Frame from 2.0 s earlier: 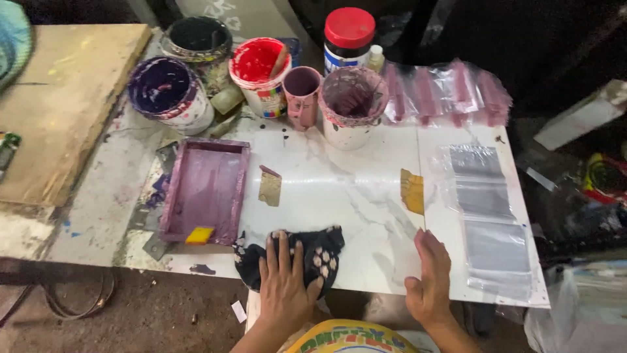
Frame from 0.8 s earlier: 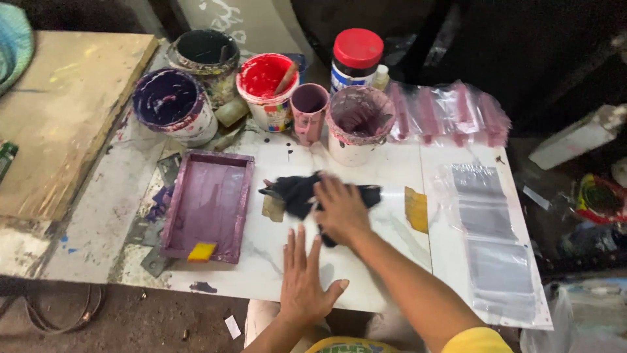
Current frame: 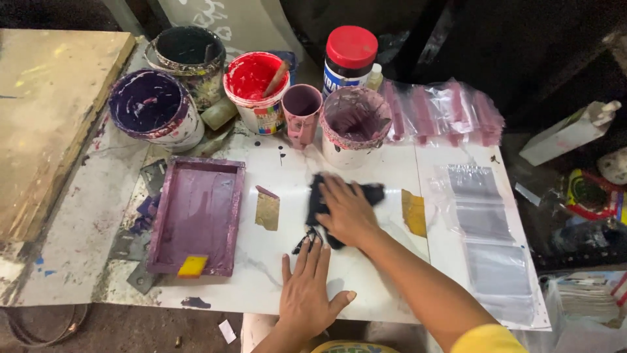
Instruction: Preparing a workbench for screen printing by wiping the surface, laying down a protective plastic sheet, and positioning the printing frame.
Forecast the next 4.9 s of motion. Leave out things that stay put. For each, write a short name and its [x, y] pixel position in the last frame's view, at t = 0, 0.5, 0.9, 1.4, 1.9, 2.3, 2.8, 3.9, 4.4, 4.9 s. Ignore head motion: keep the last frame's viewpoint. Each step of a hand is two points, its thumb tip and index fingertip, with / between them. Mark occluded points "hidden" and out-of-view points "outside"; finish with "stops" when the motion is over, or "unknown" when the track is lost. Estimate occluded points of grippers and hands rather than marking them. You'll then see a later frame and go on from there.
black floral cloth: [333, 206] [307, 235] [304, 215] [302, 255] [372, 208] [344, 233] [369, 208] [360, 290] [356, 267] [378, 294]
left hand: [355, 291]/[325, 249] [318, 291]/[280, 251] [307, 293]/[278, 248] [307, 291]/[276, 248] [337, 275]/[309, 243] [335, 280]/[303, 242] [339, 277]/[310, 241] [355, 287]/[350, 285] [362, 268]/[352, 271] [360, 286]/[380, 275]
right hand: [314, 212]/[320, 185] [294, 247]/[287, 218] [295, 225]/[290, 196] [299, 286]/[292, 247] [361, 213]/[380, 187] [327, 265]/[341, 223] [361, 214]/[376, 189] [371, 295]/[367, 291] [379, 303]/[358, 259] [383, 270]/[378, 253]

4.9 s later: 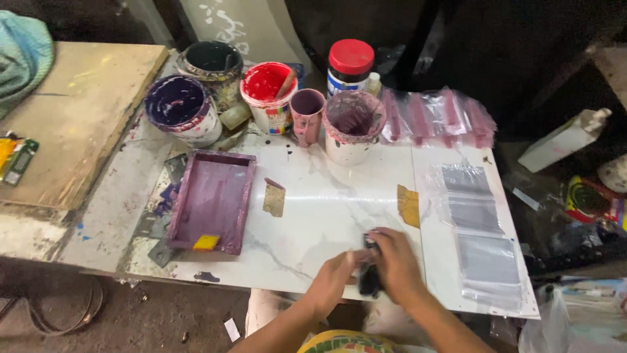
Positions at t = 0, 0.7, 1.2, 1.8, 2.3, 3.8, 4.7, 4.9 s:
black floral cloth: [369, 268] [314, 261] [403, 282] [346, 246] [303, 172] [369, 228] [340, 251] [307, 190]
left hand: [351, 252]/[372, 252] [290, 271]/[267, 230] [334, 267]/[318, 232] [338, 246]/[334, 237] [290, 168]/[292, 161] [367, 254]/[371, 218] [324, 259]/[331, 241] [292, 197]/[294, 187]
right hand: [376, 250]/[371, 234] [287, 270]/[284, 243] [367, 277]/[383, 243] [390, 264]/[401, 235] [370, 274]/[379, 244] [372, 251]/[374, 218] [371, 300]/[370, 273] [410, 288]/[408, 284]

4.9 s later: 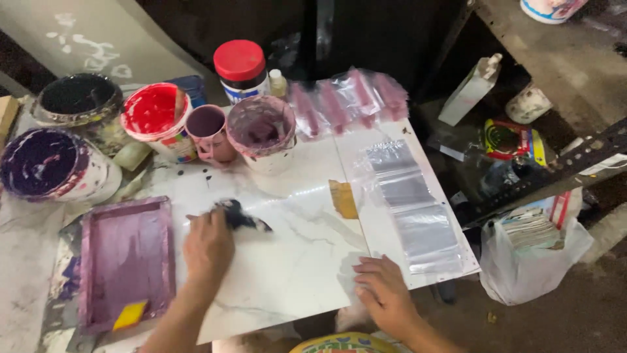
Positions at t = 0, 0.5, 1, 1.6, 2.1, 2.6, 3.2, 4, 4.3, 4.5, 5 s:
black floral cloth: [233, 217] [202, 188] stops
left hand: [219, 228]/[219, 216] [242, 202]/[213, 184] [295, 250]/[271, 222] [292, 250]/[270, 227] [292, 251]/[270, 228] [291, 251]/[271, 229] [291, 251]/[272, 229] [377, 258]/[375, 232] [399, 241]/[404, 226] [397, 243]/[403, 224] [418, 194]/[417, 188]
right hand: [359, 287]/[356, 283] [412, 244]/[417, 222] [432, 227]/[455, 216] [444, 221]/[451, 216] [453, 215]/[455, 215] [456, 207]/[454, 197] [445, 212]/[445, 204] [452, 206]/[448, 193] [453, 205]/[448, 194] [472, 197]/[464, 182] [450, 227]/[450, 213]

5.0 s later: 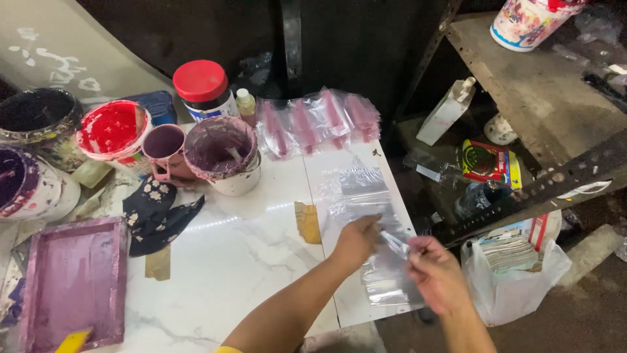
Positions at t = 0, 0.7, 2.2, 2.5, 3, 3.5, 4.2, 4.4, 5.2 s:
clear plastic sheet: [377, 233] [377, 237] [361, 237] [346, 252] [255, 298] [245, 283] [255, 279] [247, 278] [233, 276]
left hand: [378, 224]/[380, 216] [368, 174]/[370, 175] [308, 197]/[334, 215] [266, 277]/[305, 265] [209, 290]/[216, 282] [161, 290]/[167, 271] [189, 297]/[189, 303] [176, 298]/[181, 307] [153, 293]/[153, 282]
right hand: [410, 259]/[411, 245] [393, 289]/[390, 281] [393, 305]/[385, 293] [327, 312]/[329, 280] [301, 321]/[301, 290] [322, 281]/[325, 261] [321, 283]/[322, 264] [326, 280]/[328, 261] [296, 297]/[300, 269]

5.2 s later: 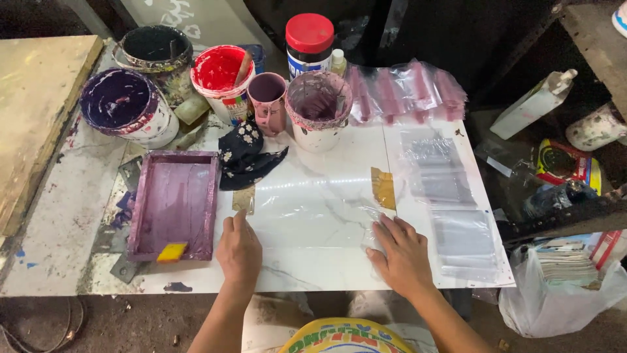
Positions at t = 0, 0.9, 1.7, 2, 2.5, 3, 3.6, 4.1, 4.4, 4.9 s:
left hand: [242, 222]/[244, 212] [271, 225]/[254, 211] [327, 246]/[312, 216] [315, 245]/[304, 213] [299, 235]/[273, 207] [251, 211]/[233, 197] [262, 210]/[261, 216] [253, 212]/[252, 206] [242, 213]/[243, 207] [236, 212]/[239, 207]
right hand: [370, 251]/[374, 227] [370, 254]/[374, 229] [368, 253]/[372, 226] [368, 254]/[371, 226] [369, 253]/[373, 226] [373, 248]/[379, 225] [376, 243]/[382, 219] [383, 210]/[389, 208] [383, 202]/[388, 196] [387, 194]/[387, 195]

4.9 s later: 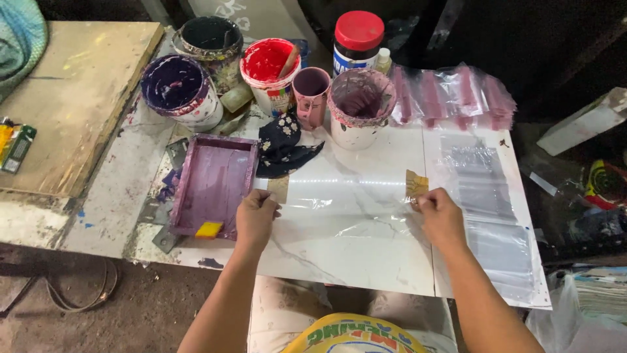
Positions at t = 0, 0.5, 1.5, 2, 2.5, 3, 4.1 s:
left hand: [272, 200]/[275, 196] [280, 199]/[285, 197] [285, 199]/[286, 199] [286, 198]/[286, 198] [285, 198]/[289, 198] [286, 197]/[289, 198] [296, 196]/[296, 202]
right hand: [421, 200]/[422, 200] [435, 200]/[437, 191] stops

